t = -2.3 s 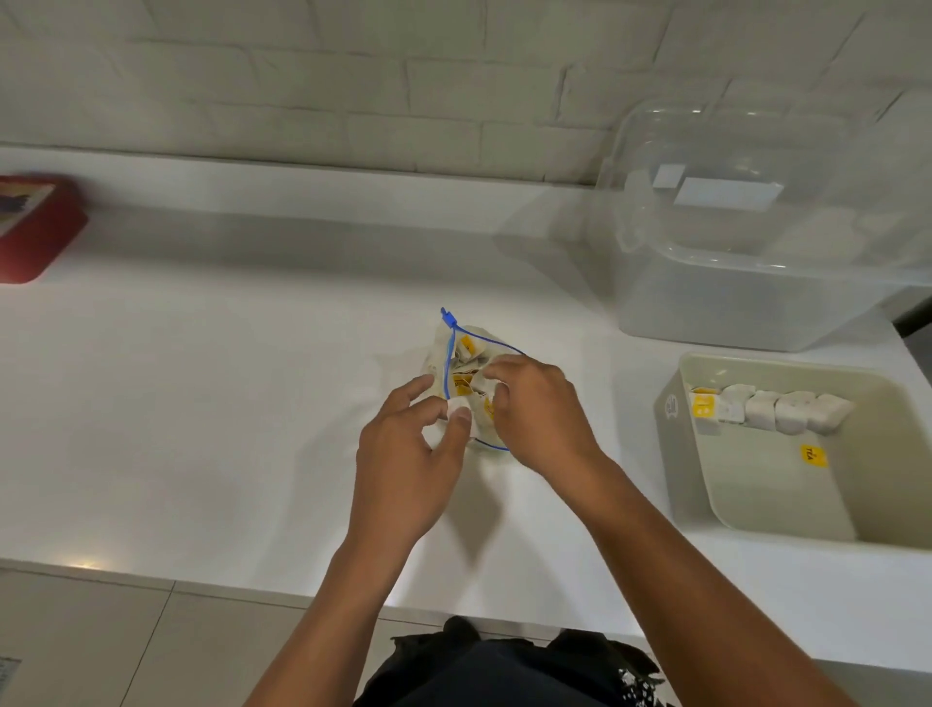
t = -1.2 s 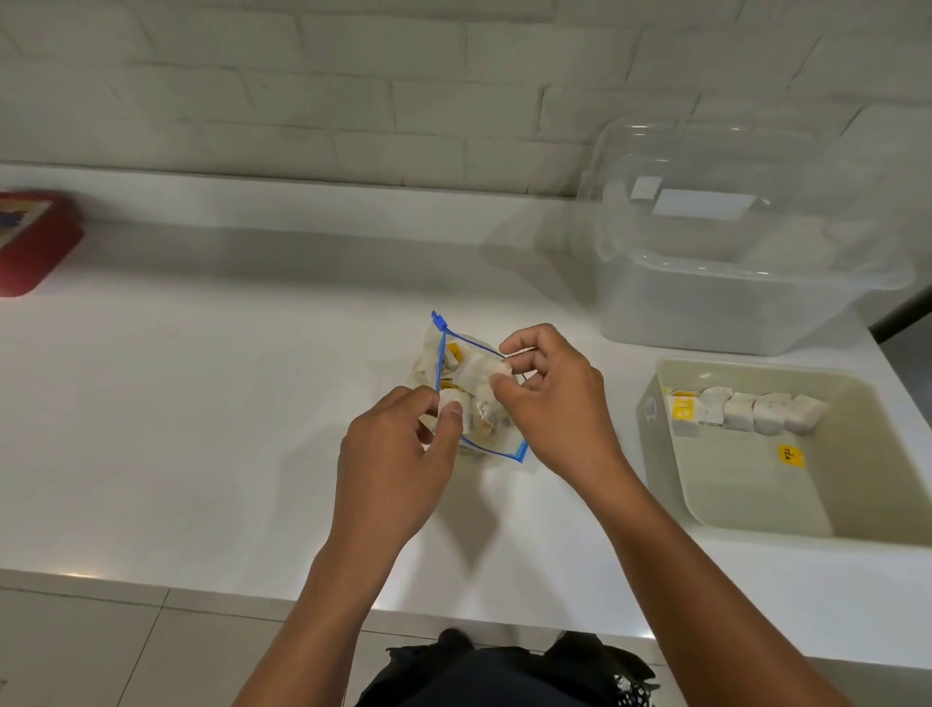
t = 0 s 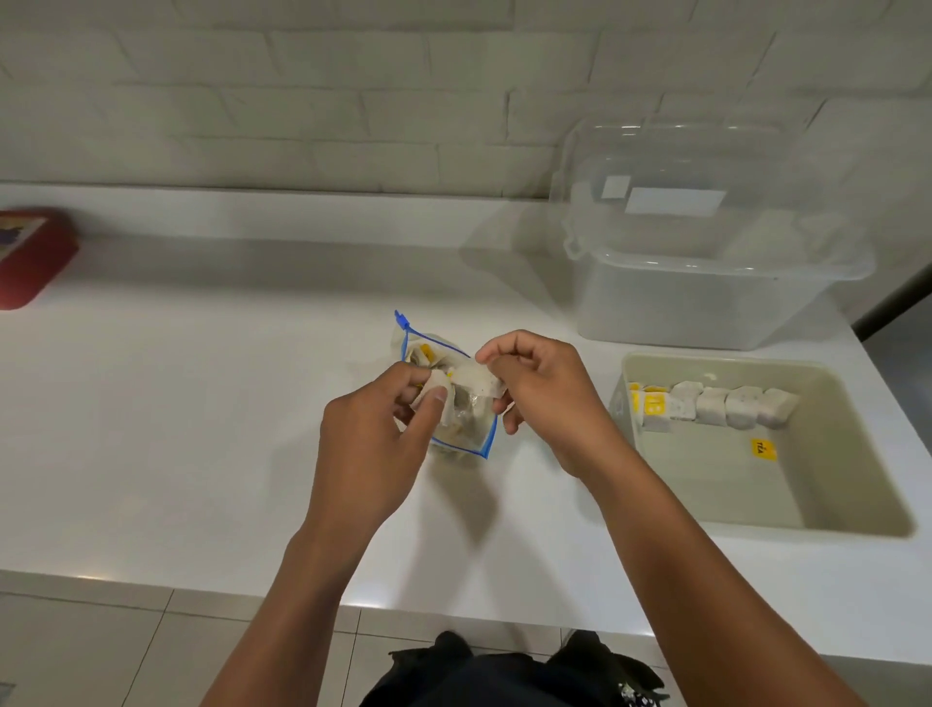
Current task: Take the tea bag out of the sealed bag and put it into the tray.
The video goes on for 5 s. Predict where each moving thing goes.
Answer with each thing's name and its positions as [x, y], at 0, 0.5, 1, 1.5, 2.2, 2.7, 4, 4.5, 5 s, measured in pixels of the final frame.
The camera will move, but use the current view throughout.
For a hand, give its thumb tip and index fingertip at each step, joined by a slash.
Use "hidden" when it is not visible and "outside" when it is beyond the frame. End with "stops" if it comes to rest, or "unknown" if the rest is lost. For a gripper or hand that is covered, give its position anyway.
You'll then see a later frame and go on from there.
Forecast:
white tea bag with yellow tag: [437, 389] [589, 380] [691, 382] [668, 407] [678, 409] [688, 404] [729, 407] [747, 412] [745, 407]
white tea bag: [476, 379] [632, 375] [717, 406] [714, 408] [718, 400] [725, 399] hidden hidden hidden
left hand: [437, 388]/[441, 389] [589, 363]/[597, 369] [691, 355]/[696, 363] [675, 393]/[677, 394] [686, 397]/[690, 399] [698, 389]/[696, 389] [737, 389]/[745, 390] [745, 397]/[755, 399] [750, 404]/[759, 405]
right hand: [500, 361]/[480, 361] [646, 379]/[636, 370] [717, 406]/[717, 410] [711, 409]/[728, 429] [709, 410]/[724, 425] [733, 414]/[733, 431] [768, 405]/[762, 397] [774, 406]/[776, 402] [771, 403]/[769, 402]

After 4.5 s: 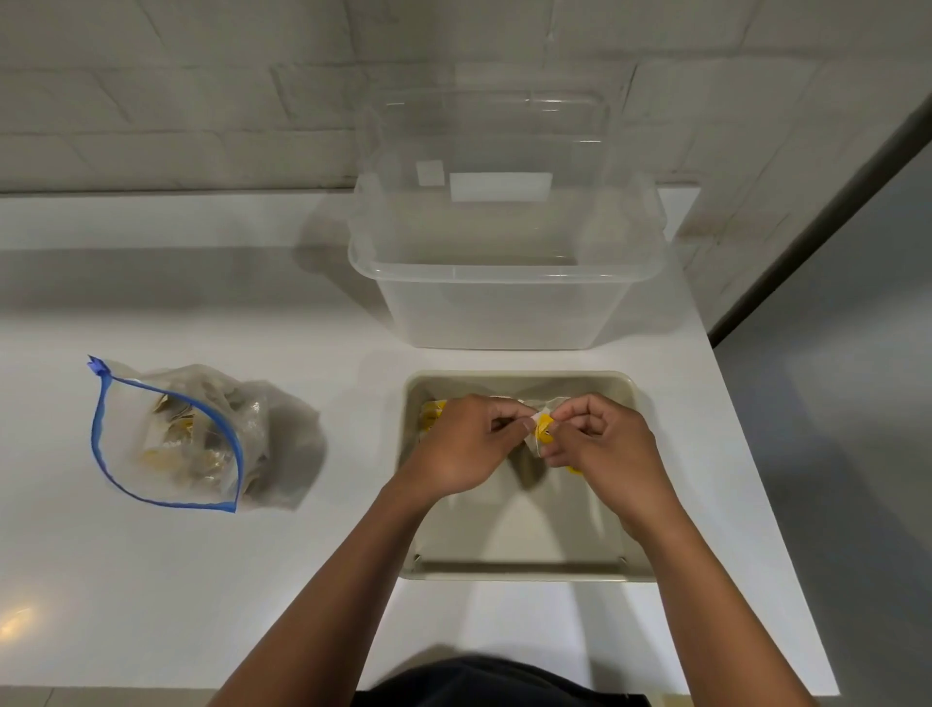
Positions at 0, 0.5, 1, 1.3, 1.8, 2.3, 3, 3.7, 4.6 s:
left hand: [528, 419]/[544, 419] [535, 426]/[546, 425] [501, 417]/[518, 398] [487, 415]/[504, 404] [470, 433]/[480, 417] [473, 437]/[480, 421] [471, 434]/[481, 422] [236, 456]/[245, 447] [133, 486]/[107, 417]
right hand: [555, 429]/[555, 424] [557, 424]/[555, 423] [548, 435]/[546, 436] [547, 428]/[545, 429] [539, 420]/[542, 422] [557, 415]/[561, 437] [548, 431]/[538, 435] [256, 448]/[242, 453] [191, 432]/[206, 441]

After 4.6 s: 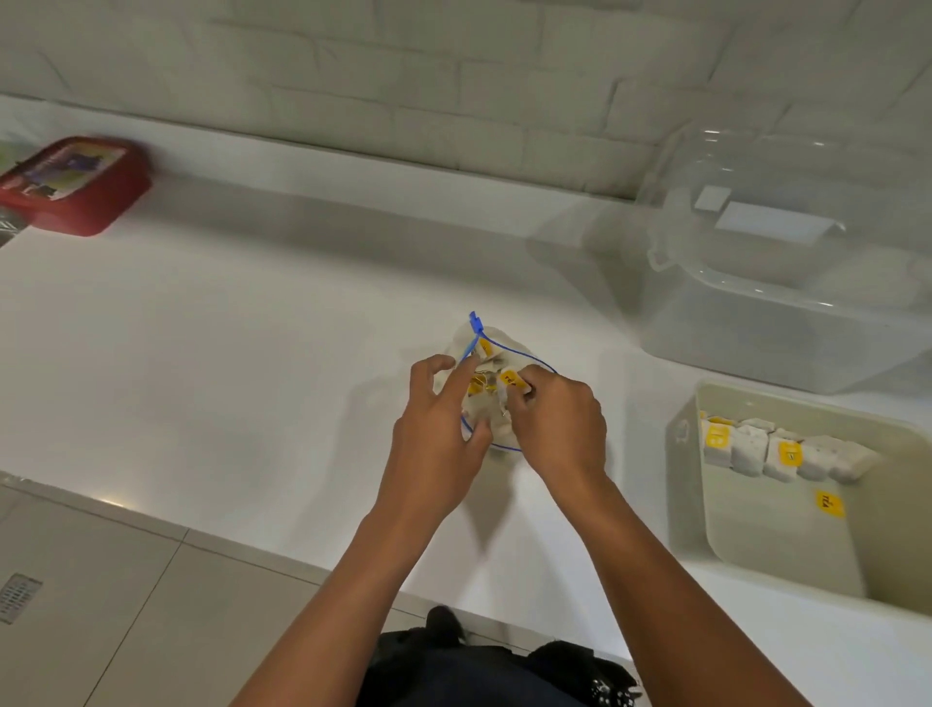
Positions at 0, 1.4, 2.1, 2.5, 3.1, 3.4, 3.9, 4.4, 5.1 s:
white tea bag with yellow tag: [511, 383] [468, 409] [465, 407] [472, 392] [590, 385] [735, 419] [826, 467] [822, 476] [815, 487]
white tea bag with yellow tag: hidden hidden [475, 371] [504, 380] [632, 395] [776, 437] [849, 493] [827, 469] [836, 464]
left hand: [485, 420]/[481, 355] [462, 409]/[458, 416] [458, 409]/[457, 413] [468, 395]/[466, 393] [582, 381]/[584, 383] [730, 414]/[723, 413] [818, 470]/[807, 468] [810, 482]/[801, 476] [801, 495]/[792, 488]
right hand: [520, 385]/[524, 396] [495, 380]/[494, 389] [497, 366]/[494, 379] [507, 376]/[516, 385] [639, 388]/[650, 392] [774, 427]/[790, 433] [873, 488]/[861, 474] [846, 474]/[832, 457] [861, 466]/[857, 444]

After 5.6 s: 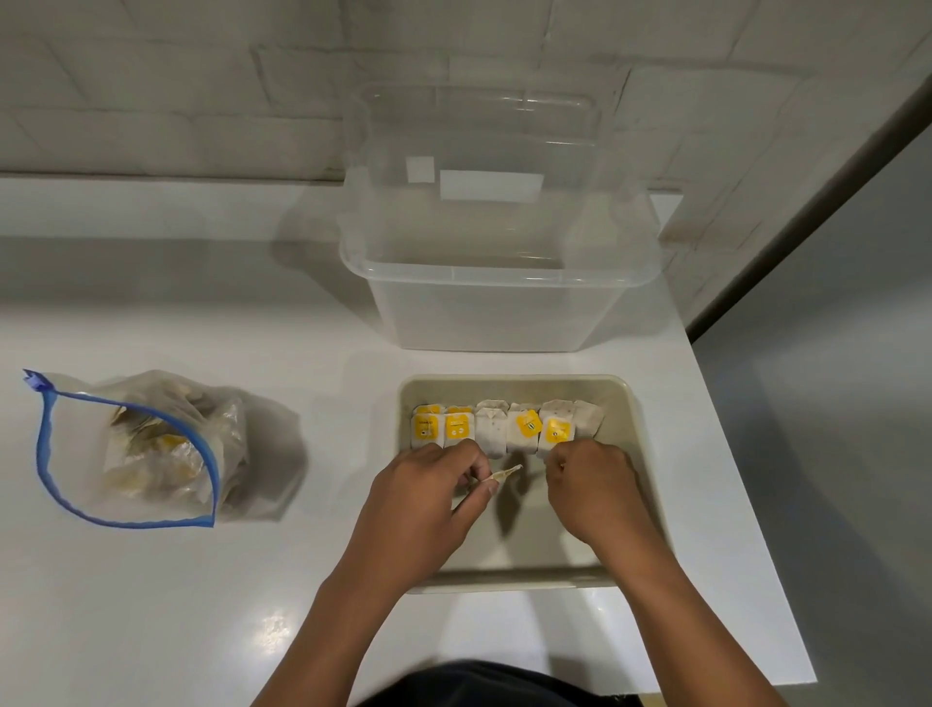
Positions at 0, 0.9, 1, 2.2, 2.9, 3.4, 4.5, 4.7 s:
white tea bag with yellow tag: [502, 474] [503, 475] [503, 474] [590, 442] [596, 446] [590, 432] [594, 443] [588, 431]
left hand: [494, 485]/[478, 481] [494, 485]/[478, 483] [494, 485]/[478, 483] [581, 442]/[579, 440] [595, 444]/[589, 442] [598, 420]/[586, 419] [598, 437]/[598, 437] [590, 421]/[588, 424]
right hand: [563, 458]/[550, 467] [552, 453]/[550, 441] [550, 452]/[551, 440] [613, 488]/[611, 509] [556, 498]/[566, 496] [552, 496]/[565, 488] [548, 496]/[561, 483] [551, 493]/[570, 479]

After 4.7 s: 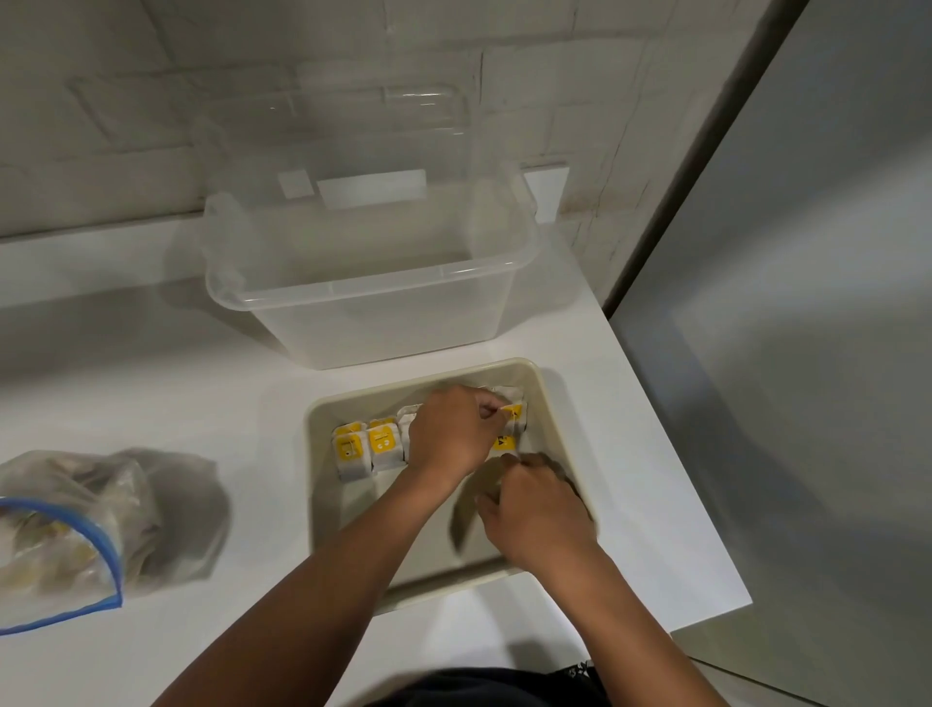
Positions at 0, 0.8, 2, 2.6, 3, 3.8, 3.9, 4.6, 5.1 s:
clear zip bag with blue seal: [68, 536] [68, 536] [68, 536] [68, 536] [68, 536] [68, 536] [68, 536] [43, 518] outside
left hand: [508, 406]/[509, 410] [469, 415]/[468, 412] [455, 439]/[463, 411] [416, 464]/[428, 439] [412, 453]/[415, 435] [19, 577]/[35, 556] outside outside outside
right hand: [480, 487]/[500, 467] [493, 460]/[507, 411] [466, 471]/[465, 427] [463, 470]/[453, 459] [453, 465]/[454, 460] [39, 574]/[29, 586] outside [47, 544]/[46, 538] outside

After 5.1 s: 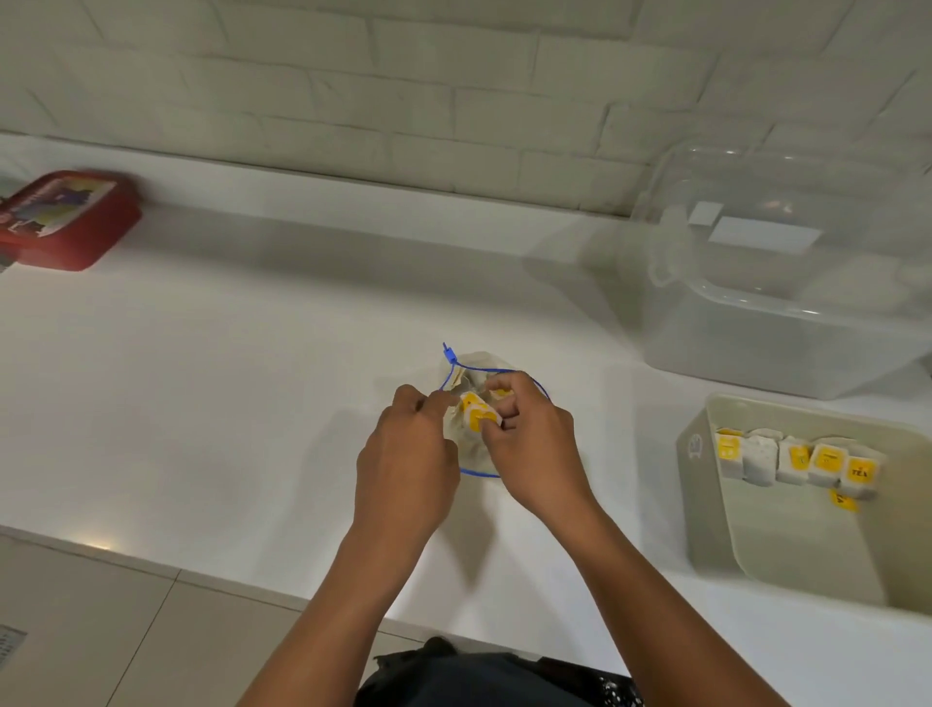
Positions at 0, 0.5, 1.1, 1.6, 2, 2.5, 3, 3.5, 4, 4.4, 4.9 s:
clear zip bag with blue seal: [485, 408] [483, 407] [487, 402] [489, 411] [489, 413] [513, 416] stops
white tea bag with yellow tag: [470, 405] [467, 415] [464, 385] [460, 399] [454, 397] [534, 388] [686, 398] [729, 445] [742, 449] [733, 447] [744, 453]
white tea bag with yellow tag: [485, 418] [486, 423] [506, 388] [502, 407] [510, 412] [552, 411] [727, 423] [761, 479] [718, 469] [709, 465] [705, 460]
left hand: [429, 440]/[452, 391] [456, 409]/[459, 406] [447, 385]/[448, 382] [438, 397]/[444, 396] [428, 397]/[435, 393] [517, 387]/[515, 387] [678, 387]/[672, 389] [714, 432]/[716, 437] [726, 437]/[730, 440] [719, 436]/[724, 441] [727, 439]/[733, 445]
right hand: [486, 418]/[480, 393] [494, 418]/[486, 417] [516, 389]/[512, 402] [517, 411]/[514, 408] [526, 413]/[523, 411] [561, 408]/[568, 422] [734, 411]/[735, 411] [765, 469]/[774, 474] [727, 467]/[715, 465] [729, 457]/[717, 457] [730, 450]/[731, 449]

